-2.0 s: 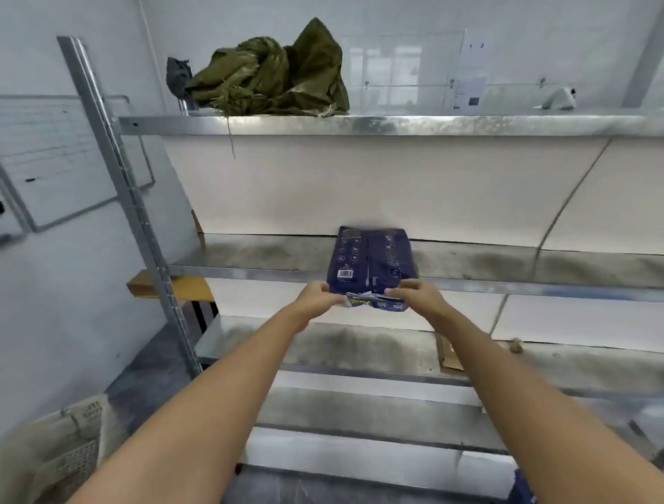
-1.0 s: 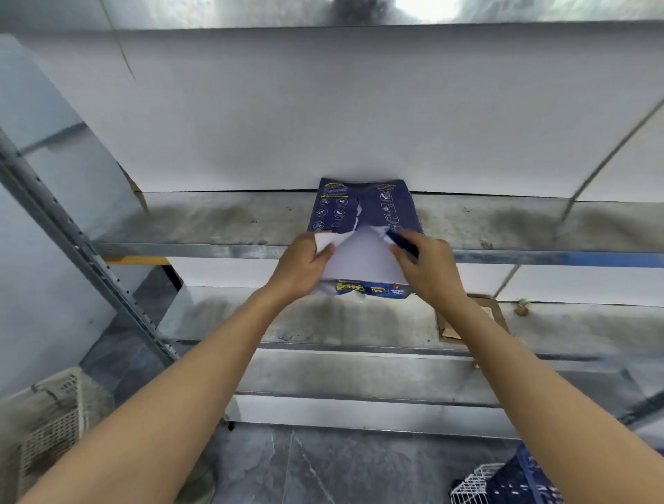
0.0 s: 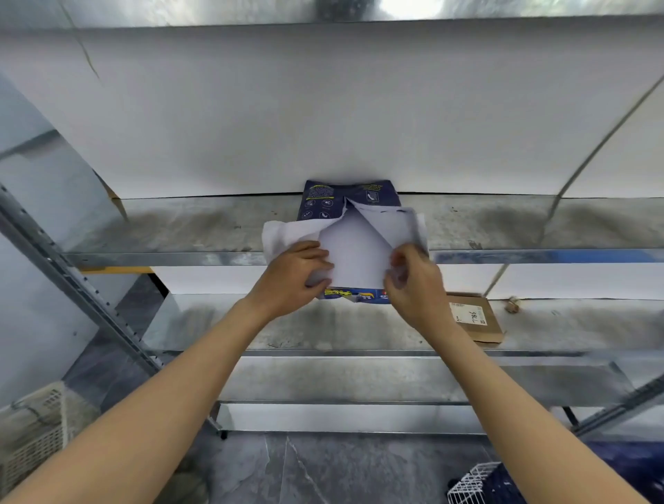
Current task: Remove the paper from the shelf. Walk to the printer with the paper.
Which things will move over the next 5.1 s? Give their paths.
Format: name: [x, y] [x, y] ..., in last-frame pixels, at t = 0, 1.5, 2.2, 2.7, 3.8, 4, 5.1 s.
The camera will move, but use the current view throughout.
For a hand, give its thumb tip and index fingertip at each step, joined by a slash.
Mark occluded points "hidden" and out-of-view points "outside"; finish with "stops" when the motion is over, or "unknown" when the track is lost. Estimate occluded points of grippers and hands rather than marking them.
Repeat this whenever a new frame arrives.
stack of blank white paper: [355, 249] [366, 331] outside outside hidden hidden hidden
left hand: [328, 282]/[329, 266] [319, 323]/[327, 314] outside outside unknown
right hand: [391, 275]/[393, 260] [403, 377]/[422, 326] [281, 488]/[285, 435] outside unknown

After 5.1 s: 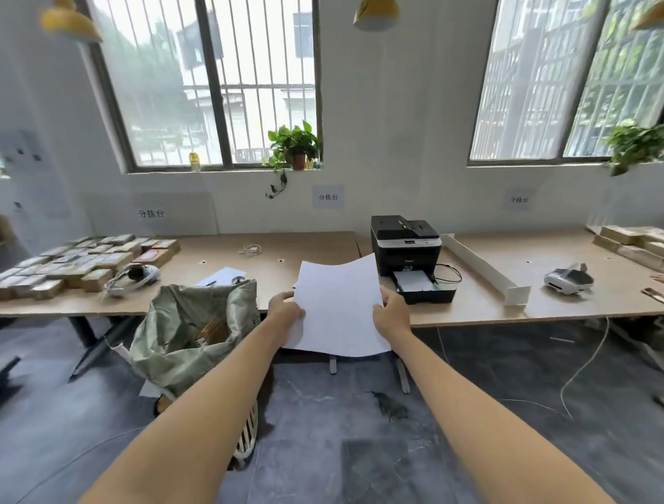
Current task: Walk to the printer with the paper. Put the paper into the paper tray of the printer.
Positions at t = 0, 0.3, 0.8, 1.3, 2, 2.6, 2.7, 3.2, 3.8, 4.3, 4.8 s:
stack of blank white paper: [338, 308] [358, 274] [355, 257] [352, 233] [346, 233] [339, 234] [337, 239] [338, 243] [344, 243] [374, 213] [419, 237]
left hand: [300, 317]/[299, 297] [324, 288]/[316, 269] [322, 275]/[316, 264] [326, 250]/[319, 243] [327, 263]/[322, 262] [329, 261]/[328, 257] [329, 265]/[328, 263] [331, 273]/[333, 274] [332, 279]/[334, 279] [364, 243]/[365, 239] [408, 271]/[406, 269]
right hand: [382, 310]/[369, 306] [386, 275]/[375, 271] [376, 261]/[366, 258] [369, 240]/[363, 239] [358, 267]/[355, 263] [354, 265]/[355, 264] [353, 268]/[353, 265] [358, 276]/[357, 276] [359, 277]/[357, 276] [393, 240]/[393, 233] [440, 271]/[437, 269]

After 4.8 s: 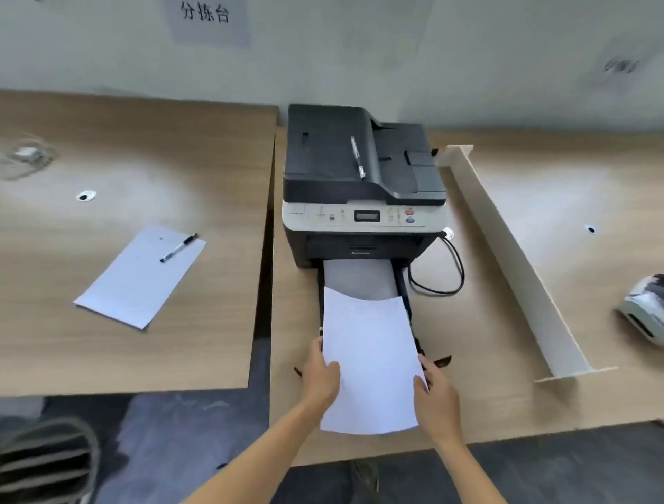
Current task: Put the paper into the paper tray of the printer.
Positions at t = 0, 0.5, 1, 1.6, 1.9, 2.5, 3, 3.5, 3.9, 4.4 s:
stack of blank white paper: [370, 361] [398, 299] [393, 285] [388, 280] [385, 280] [386, 280] [388, 281] [388, 281] [388, 281] hidden
black printer paper tray: [366, 317] [366, 317] [366, 317] [366, 317] [366, 317] [366, 317] [366, 317] [366, 317] [363, 301] [355, 267]
left hand: [332, 362]/[332, 340] [343, 319]/[334, 301] [342, 319]/[331, 296] [365, 328]/[352, 309] [363, 334]/[347, 313] [342, 336]/[329, 318] [339, 328]/[330, 314] [359, 382]/[296, 359] [352, 344]/[294, 337] [346, 265]/[296, 260]
right hand: [420, 377]/[415, 353] [413, 329]/[412, 314] [416, 328]/[413, 312] [410, 326]/[409, 315] [406, 319]/[405, 307] [407, 328]/[411, 315] [402, 328]/[408, 317] [407, 377]/[462, 349] [397, 343]/[441, 332] [384, 266]/[420, 261]

